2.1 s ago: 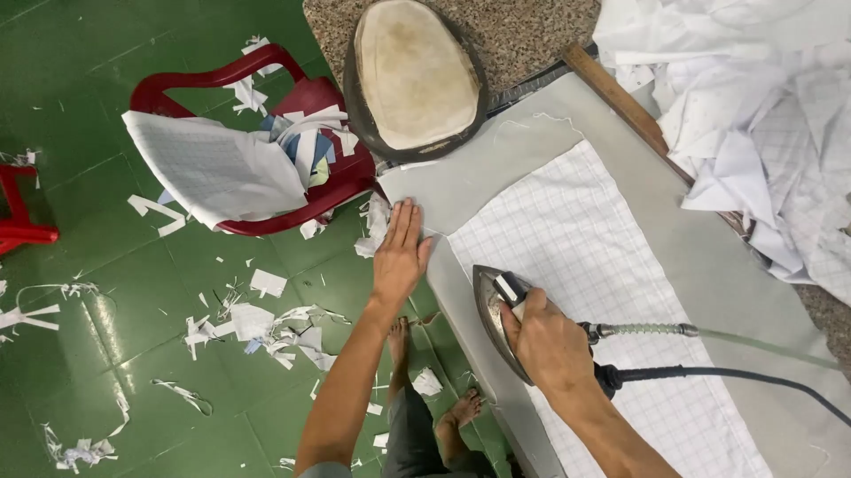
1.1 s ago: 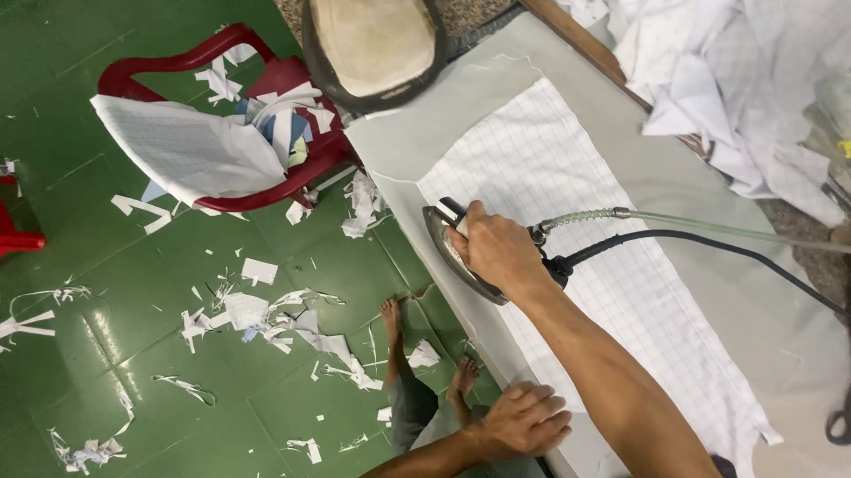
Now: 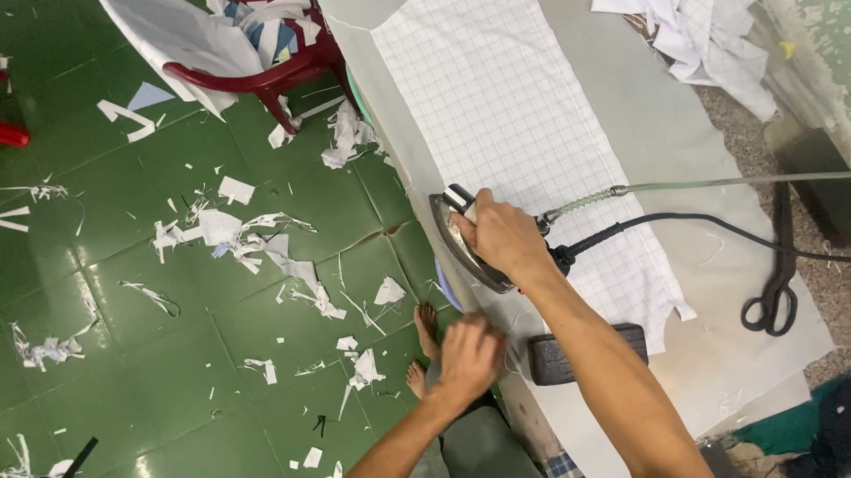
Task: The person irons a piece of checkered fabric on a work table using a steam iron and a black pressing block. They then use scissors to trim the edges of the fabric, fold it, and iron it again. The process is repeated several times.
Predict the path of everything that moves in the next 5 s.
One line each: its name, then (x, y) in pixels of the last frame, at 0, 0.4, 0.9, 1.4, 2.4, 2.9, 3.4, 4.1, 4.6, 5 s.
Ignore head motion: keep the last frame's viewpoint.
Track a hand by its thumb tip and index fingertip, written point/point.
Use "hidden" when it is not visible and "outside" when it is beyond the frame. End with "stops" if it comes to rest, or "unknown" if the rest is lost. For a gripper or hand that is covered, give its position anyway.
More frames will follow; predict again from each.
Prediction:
steam iron: (481, 243) (491, 255) (488, 241) (443, 136) outside outside (569, 185) (597, 327) (590, 375) (572, 287)
black pressing block: (588, 353) (596, 355) (559, 403) (357, 259) (407, 46) (385, 33) (477, 45) stops
left hand: (491, 334)/(490, 337) (584, 387)/(581, 341) (537, 436)/(555, 384) (344, 276)/(382, 263) (403, 83)/(431, 46) (386, 65)/(394, 26) (476, 74)/(493, 35) (488, 214)/(481, 176) (491, 212)/(482, 171) (469, 206)/(460, 171)
right hand: (453, 216)/(484, 218) (466, 226)/(482, 219) (468, 209)/(496, 219) (417, 106)/(446, 116) outside outside (573, 150)/(579, 186) (563, 313)/(578, 313) (563, 363)/(587, 366) (560, 268)/(582, 273)

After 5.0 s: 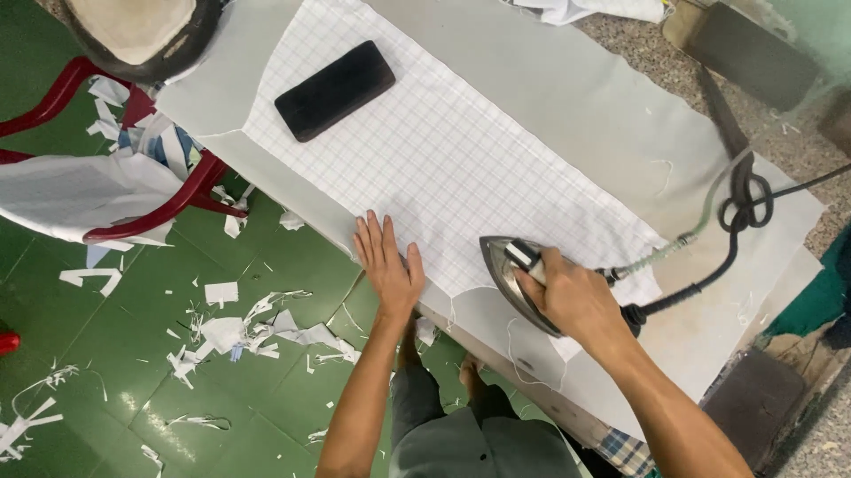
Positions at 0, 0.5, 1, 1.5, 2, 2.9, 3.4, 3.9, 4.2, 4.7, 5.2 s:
steam iron: (539, 287) (463, 248) (491, 279) (488, 278) (389, 221) (365, 208) (298, 157) (296, 158) (297, 159) (285, 141) (255, 118)
black pressing block: (335, 90) (335, 90) (335, 90) (335, 90) (331, 85) (434, 312) (417, 240) (360, 225) (360, 225) (381, 218) (374, 193)
left hand: (413, 244)/(387, 216) (463, 318)/(398, 294) (437, 333)/(390, 312) (353, 170)/(310, 131) (351, 116)/(334, 70) (451, 336)/(475, 311) (438, 259)/(445, 247) (284, 233)/(286, 229) (246, 164)/(227, 146) (398, 254)/(396, 225) (382, 217)/(396, 186)
right hand: (518, 276)/(543, 266) (429, 247)/(451, 233) (458, 286)/(482, 274) (457, 294)/(476, 270) (353, 217)/(389, 206) (336, 195)/(368, 191) (266, 149)/(300, 137) (266, 146)/(303, 138) (268, 148)/(305, 137) (255, 136)/(289, 124) (213, 123)/(244, 99)

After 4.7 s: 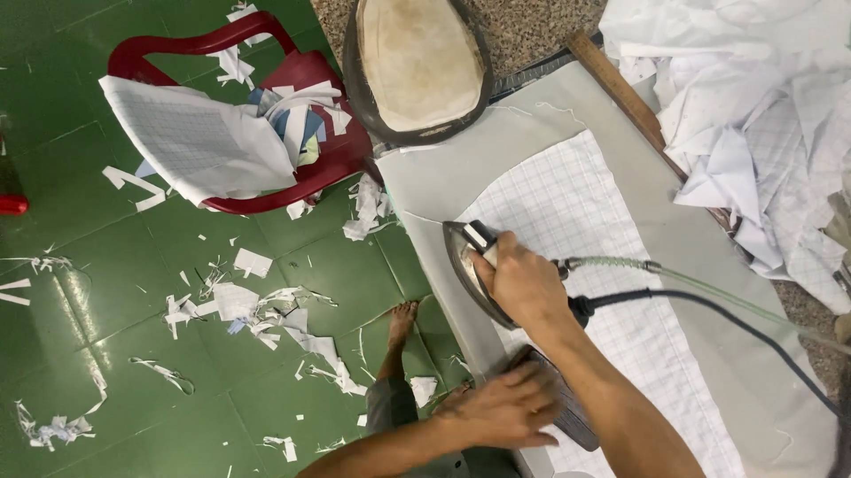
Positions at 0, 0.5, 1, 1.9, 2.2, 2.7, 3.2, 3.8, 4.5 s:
steam iron: (495, 274) (476, 236) (454, 199) (674, 453) outside outside outside outside outside
black pressing block: (556, 397) (522, 331) (514, 302) (603, 303) (609, 318) (648, 433) outside (556, 325) (523, 309)
left hand: (561, 445)/(558, 403) (515, 353)/(543, 333) (534, 321)/(534, 308) (587, 315)/(615, 297) (589, 329)/(623, 307) (611, 439)/(655, 443) outside (548, 342)/(565, 314) outside
right hand: (471, 256)/(502, 257) (436, 222)/(470, 210) (412, 189)/(441, 180) (667, 411)/(669, 431) outside outside outside outside outside

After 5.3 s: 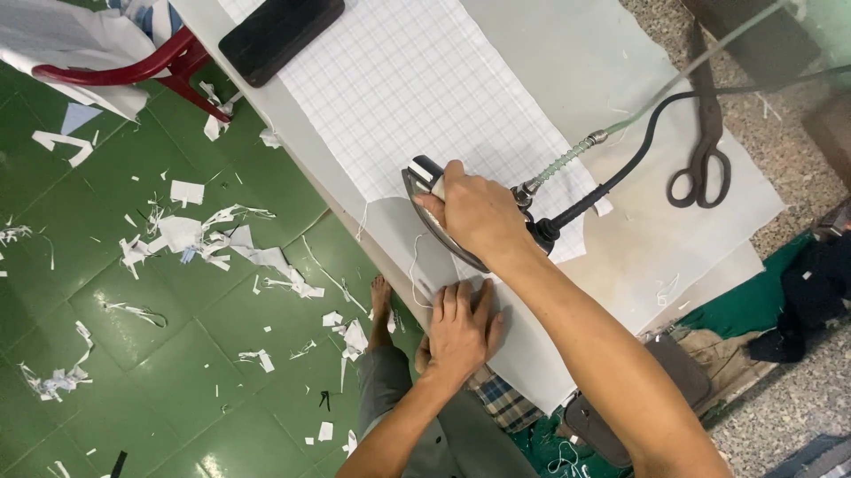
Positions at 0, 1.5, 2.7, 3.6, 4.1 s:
steam iron: (465, 218) (587, 384) (645, 418) stops
black pressing block: (282, 29) (505, 225) (473, 168) (366, 33) (367, 33)
large dark tailor's scissors: (707, 122) (707, 122) (704, 129) (451, 327) (392, 327)
left hand: (501, 312)/(491, 282) (486, 249)/(521, 238) (456, 193)/(495, 183) (386, 105)/(402, 70) (447, 278)/(467, 275)
right hand: (417, 198)/(453, 198) (633, 366)/(621, 399) (667, 189)/(694, 174) (394, 341)/(406, 336) (349, 352)/(343, 323)

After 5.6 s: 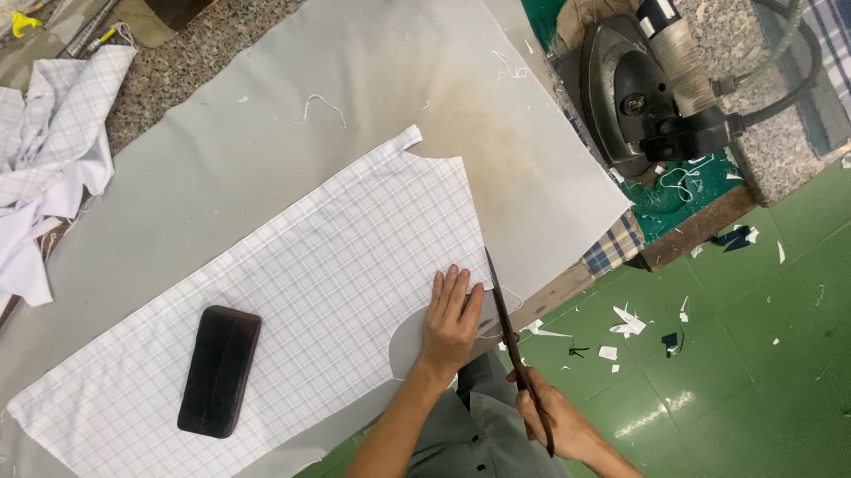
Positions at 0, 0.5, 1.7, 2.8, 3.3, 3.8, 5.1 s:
black pressing block: (219, 370) (219, 370) (219, 370) (219, 370) (219, 370) (219, 370) (217, 350)
large dark tailor's scissors: (511, 343) (507, 337) (498, 291) (491, 255) (512, 208) (420, 132) hidden
left hand: (478, 292)/(481, 286) (478, 293)/(480, 287) (479, 299)/(480, 291) (477, 301)/(483, 291) (483, 296)/(477, 289) (429, 294)/(424, 288) (255, 342)/(210, 334)
right hand: (518, 391)/(503, 384) (512, 384)/(499, 380) (501, 336)/(489, 338) (487, 292)/(484, 314) (498, 264)/(517, 243) (437, 112)/(416, 85) unknown

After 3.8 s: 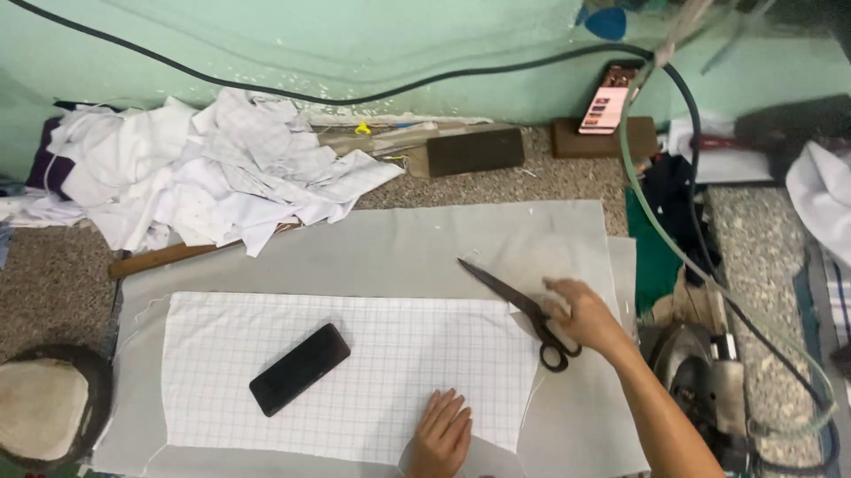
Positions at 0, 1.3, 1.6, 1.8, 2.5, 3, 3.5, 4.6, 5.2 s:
black pressing block: (299, 369) (312, 352) (183, 415) (97, 441) (113, 441) (222, 397) (222, 400) (134, 342) (134, 342)
large dark tailor's scissors: (529, 309) hidden hidden outside outside outside outside (425, 249) (421, 250)
white checkered fabric piece: (348, 376) (348, 376) (348, 376) (348, 376) (348, 376) (348, 376) (348, 376) (348, 376) (356, 416)
left hand: (469, 420)/(469, 413) (330, 364)/(315, 339) (206, 433)/(184, 406) (129, 452)/(95, 439) (144, 453)/(109, 439) (237, 411)/(220, 389) (238, 412)/(219, 392) (253, 414)/(217, 404) outside/(208, 477)

